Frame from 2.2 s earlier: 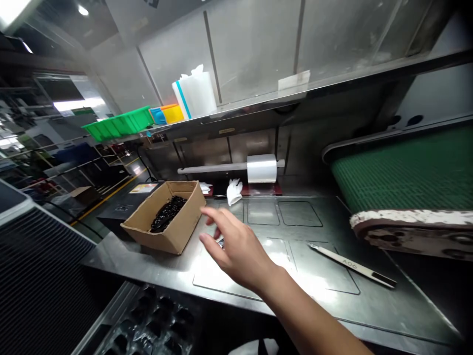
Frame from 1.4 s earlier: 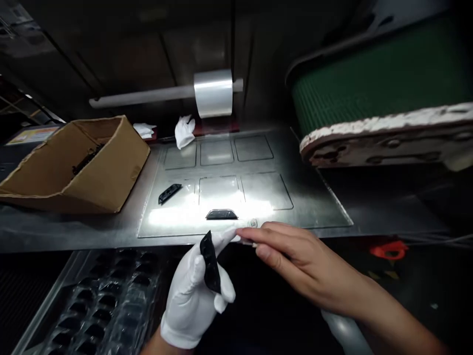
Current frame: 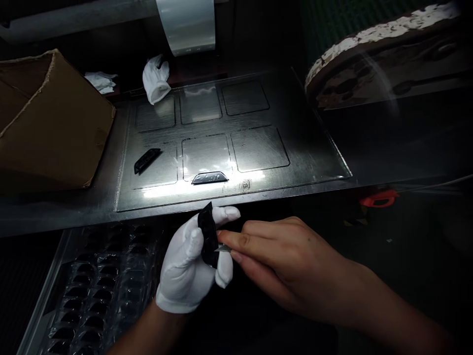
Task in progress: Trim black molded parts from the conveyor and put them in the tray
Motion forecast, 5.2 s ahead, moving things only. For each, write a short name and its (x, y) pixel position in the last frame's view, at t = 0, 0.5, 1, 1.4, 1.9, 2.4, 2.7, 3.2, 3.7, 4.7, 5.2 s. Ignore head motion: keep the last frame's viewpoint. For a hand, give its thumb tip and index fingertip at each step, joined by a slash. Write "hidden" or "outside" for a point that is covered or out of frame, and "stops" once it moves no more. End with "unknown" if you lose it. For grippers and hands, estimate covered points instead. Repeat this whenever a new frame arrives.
black molded part: (208, 235) (209, 237) (220, 240) (225, 241) (224, 246) (207, 228) (202, 228) (205, 228) (203, 235) (210, 250) hidden
white utility knife: (225, 249) (228, 238) (244, 213) (240, 217) (242, 215) (244, 226) (246, 234) (241, 235) (241, 238) (301, 153) (306, 155)
left hand: (200, 224)/(228, 211) (198, 223)/(234, 210) (215, 234)/(239, 222) (230, 235)/(245, 229) (222, 227)/(248, 235) (196, 219)/(216, 213) (194, 222)/(209, 213) (201, 223)/(209, 212) (204, 240)/(205, 219) (209, 259)/(216, 240) unknown
right hand: (240, 257)/(215, 238) (241, 249)/(220, 232) (260, 221)/(236, 201) (252, 220)/(237, 210) (260, 219)/(247, 216) unknown

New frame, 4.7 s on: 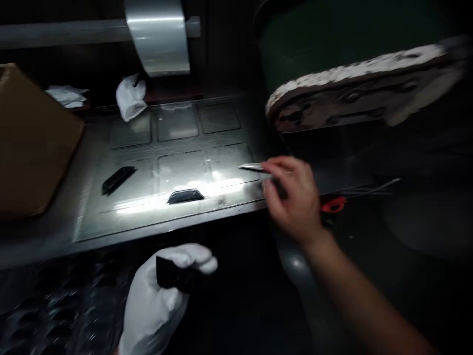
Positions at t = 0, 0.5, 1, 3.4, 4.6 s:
black molded part: (180, 277) hidden hidden (165, 251) (175, 197)
right hand: (265, 191)/(255, 175) (315, 196)/(310, 194) unknown

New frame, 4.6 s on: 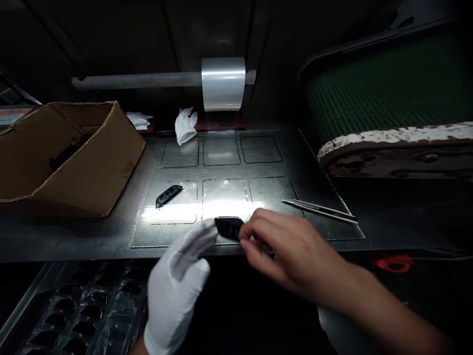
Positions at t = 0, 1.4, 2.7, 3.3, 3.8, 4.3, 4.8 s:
black molded part: (231, 229) (226, 202) stops
black molded part: (229, 224) (229, 224) (233, 224) (206, 271) (208, 314) (159, 307) (127, 302)
white utility knife: (321, 210) (326, 206) (293, 194) (306, 202) (294, 190) stops
left hand: (209, 252)/(204, 224) (196, 211)/(194, 197) (222, 227)/(232, 227) (214, 265)/(217, 266) (211, 322)/(208, 313) unknown
right hand: (244, 240)/(243, 245) (316, 207)/(314, 208) (316, 204)/(301, 188) (314, 226)/(305, 212) (214, 330)/(227, 339) (213, 304)/(215, 313) (213, 304)/(214, 313)

